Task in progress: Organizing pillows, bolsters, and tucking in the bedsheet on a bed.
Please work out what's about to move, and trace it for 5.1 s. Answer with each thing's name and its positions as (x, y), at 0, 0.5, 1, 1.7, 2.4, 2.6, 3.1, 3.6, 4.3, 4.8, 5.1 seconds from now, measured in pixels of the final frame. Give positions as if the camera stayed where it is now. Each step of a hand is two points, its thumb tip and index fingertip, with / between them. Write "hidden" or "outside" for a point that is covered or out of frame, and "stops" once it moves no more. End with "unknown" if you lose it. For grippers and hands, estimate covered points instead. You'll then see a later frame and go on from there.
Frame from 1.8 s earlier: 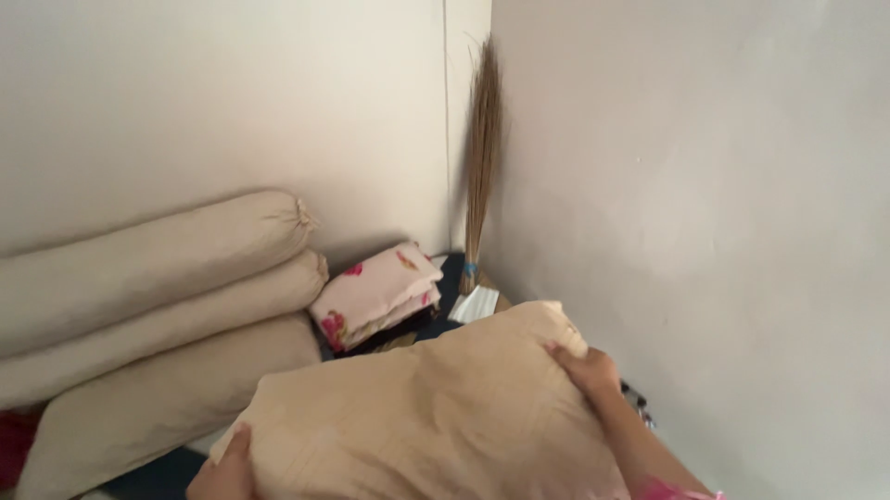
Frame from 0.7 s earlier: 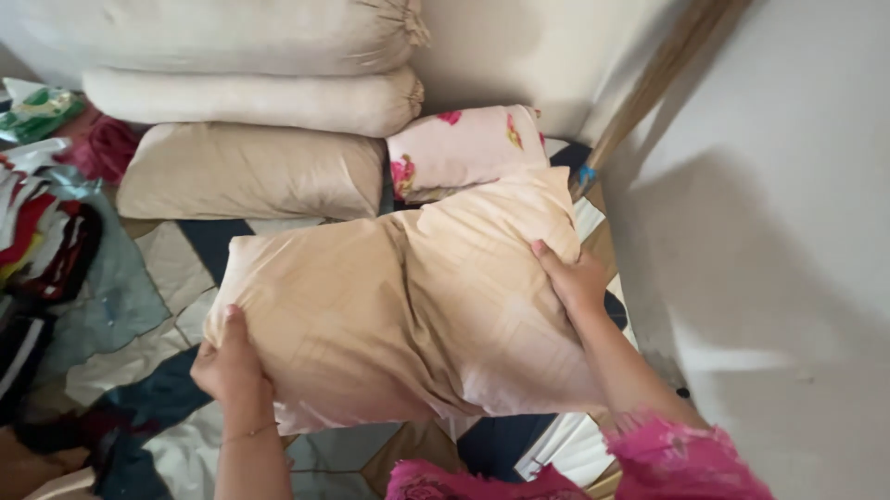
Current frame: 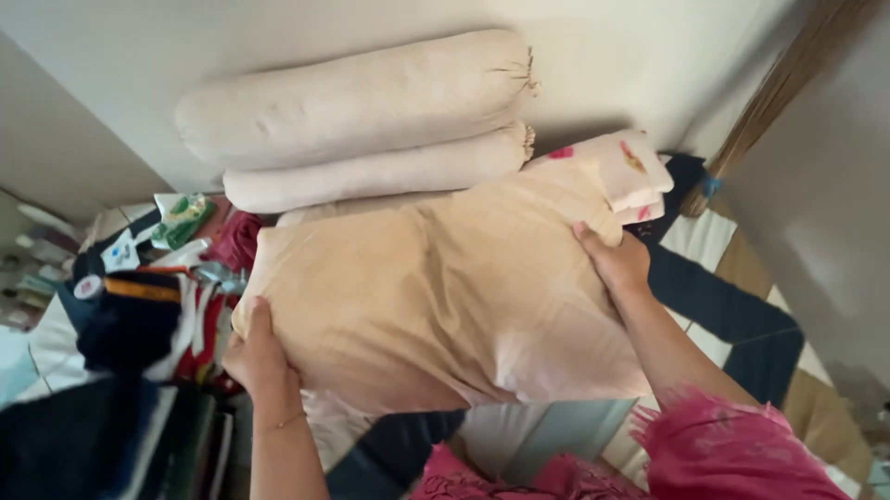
beige rectangular pillow: (442, 299) (473, 276) (474, 235) (479, 245) (412, 307) (420, 324) (459, 357) (428, 330) stops
beige patterned bolster: (355, 100) (355, 100) (355, 100) (355, 100) (355, 100) (355, 100) (355, 100) (355, 100) (367, 81) (369, 105) (371, 110)
left hand: (257, 301)/(260, 302) (308, 239)/(308, 242) (340, 215)/(332, 224) (331, 242)/(329, 256) (240, 330)/(243, 340) (247, 344)/(255, 353) (300, 356)/(284, 374) (377, 165)/(352, 161) (350, 90)/(309, 76) (347, 80)/(319, 79) (343, 74)/(324, 81)
right hand: (577, 229)/(591, 236) (607, 232)/(626, 246) (596, 160)/(606, 171) (570, 140)/(573, 151) (492, 202)/(504, 197) (494, 218)/(506, 221) (534, 256)/(548, 238) (433, 133)/(431, 79) (423, 125)/(418, 50) (425, 124)/(429, 62) (426, 116)/(430, 61)

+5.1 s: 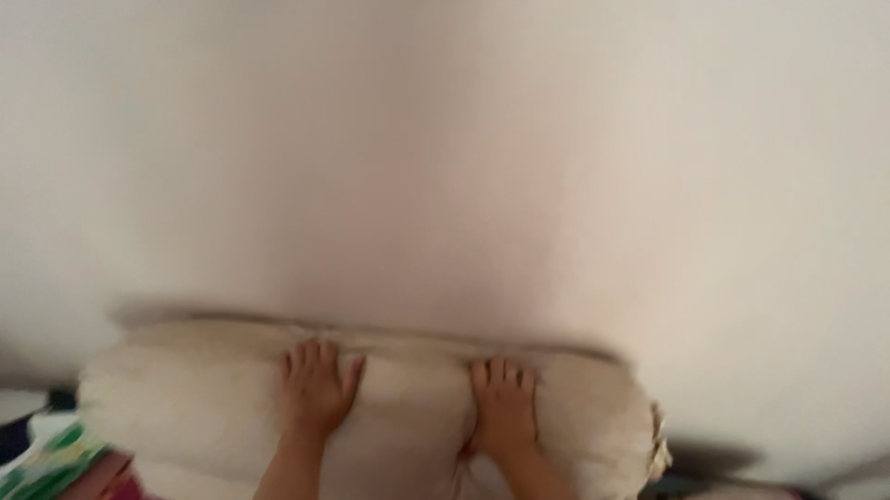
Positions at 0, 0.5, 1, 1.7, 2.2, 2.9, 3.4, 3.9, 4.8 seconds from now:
beige patterned bolster: (382, 410) (357, 478) outside outside outside outside stops
left hand: (358, 362)/(330, 357) (338, 466)/(301, 497) outside outside outside outside outside outside outside
right hand: (460, 448)/(482, 366) (473, 498)/(477, 439) outside outside outside outside outside outside/(423, 463) outside/(430, 481)

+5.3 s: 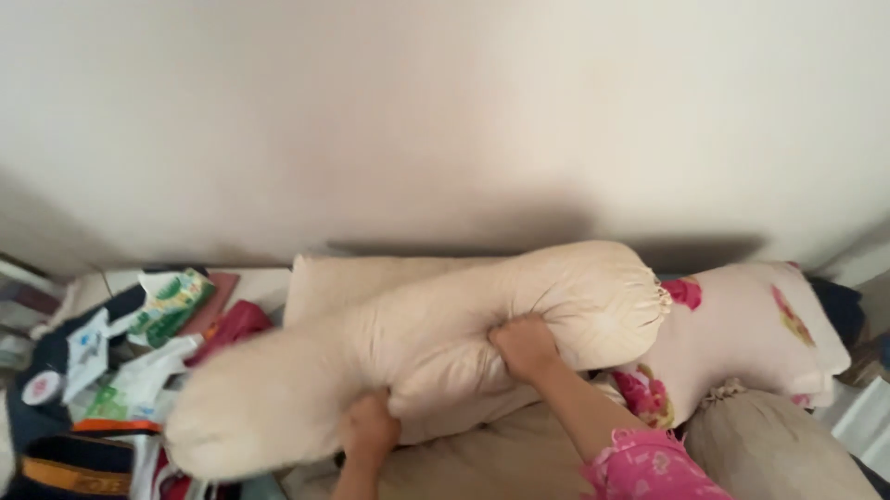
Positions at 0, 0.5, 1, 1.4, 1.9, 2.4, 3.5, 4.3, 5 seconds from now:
beige rectangular pillow: (480, 465) (480, 465) (480, 465) (480, 465) (480, 465) (480, 465) outside outside (381, 387)
beige patterned bolster: (424, 358) (439, 385) (542, 351) (760, 453) (772, 459) (759, 386) stops
right hand: (511, 350)/(506, 347) (528, 427)/(518, 412) outside outside outside outside outside/(606, 466) outside (501, 395)/(507, 358)

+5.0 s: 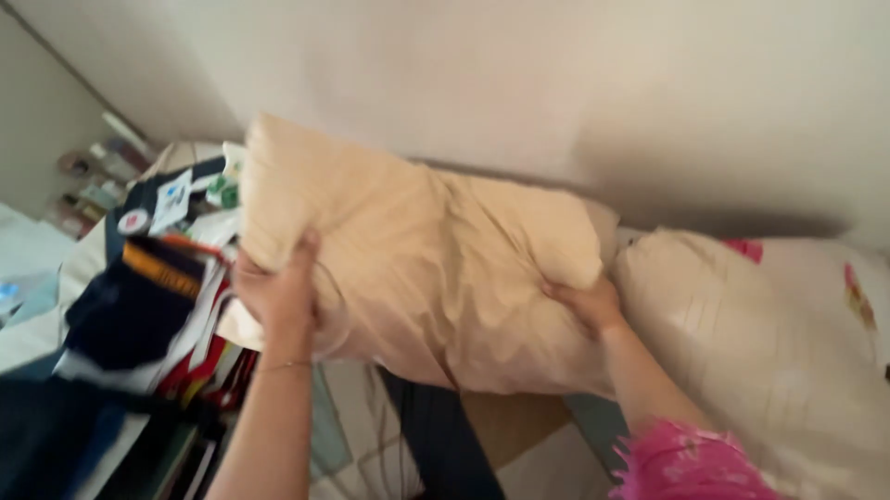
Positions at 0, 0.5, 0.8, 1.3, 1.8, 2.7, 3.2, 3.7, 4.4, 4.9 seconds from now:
beige rectangular pillow: (431, 271) (495, 190) (477, 233) stops
beige patterned bolster: (772, 375) (772, 375) (772, 375) (772, 375) (772, 375) outside outside (737, 140) (496, 120) (496, 120)
left hand: (305, 232)/(271, 223) (362, 195)/(323, 180) (463, 241)/(426, 193) (460, 263)/(429, 226) (650, 260)/(623, 213) (763, 401)/(804, 390) outside (556, 3)/outside (449, 184)/(447, 117) (430, 195)/(435, 136)
right hand: (543, 289)/(554, 266) (613, 237)/(650, 220) (545, 234)/(585, 183) (537, 244)/(562, 205) (711, 306)/(761, 267) outside outside outside (559, 183)/(579, 133) (579, 192)/(613, 135)

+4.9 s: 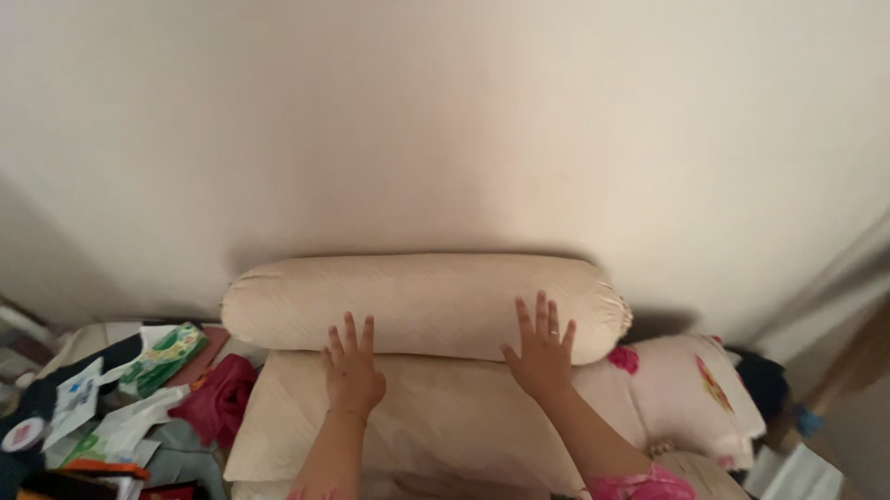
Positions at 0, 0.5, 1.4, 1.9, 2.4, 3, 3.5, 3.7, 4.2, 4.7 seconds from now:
beige patterned bolster: (688, 475) (688, 475) (688, 475) (688, 475) outside outside outside outside (592, 245) (483, 251)
left hand: (371, 371)/(368, 316) (556, 412)/(583, 372) outside outside outside outside outside (728, 382)/(738, 376) (402, 269)/(398, 257) (385, 272)/(345, 224)
right hand: (503, 348)/(519, 298) (659, 490)/(719, 438) outside outside outside outside unknown

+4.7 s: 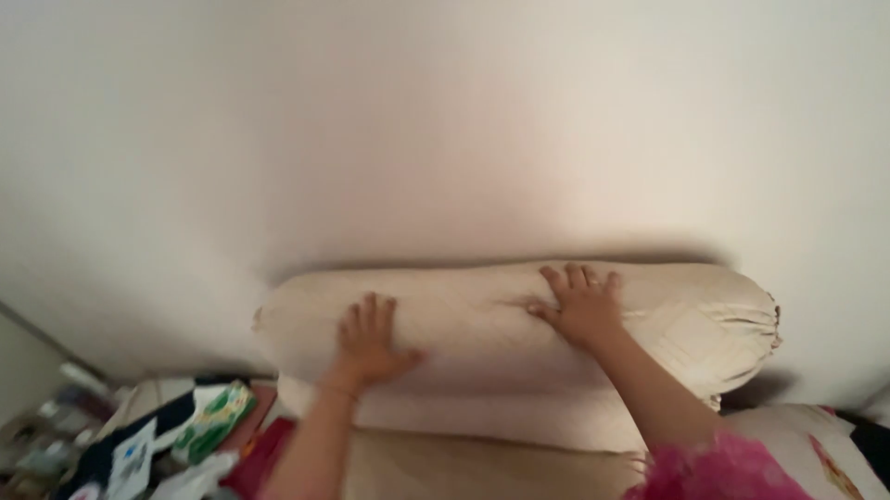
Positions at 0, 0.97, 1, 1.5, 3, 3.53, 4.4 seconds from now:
beige patterned bolster: (521, 326) (478, 328) stops
left hand: (424, 354)/(385, 304) (337, 315)/(326, 285) (332, 316)/(320, 287) (328, 399)/(310, 375) (551, 495)/(545, 443) outside/(702, 478) outside
right hand: (533, 312)/(549, 266) (574, 297)/(599, 269) (580, 297)/(604, 271) (527, 357)/(540, 327) outside outside outside

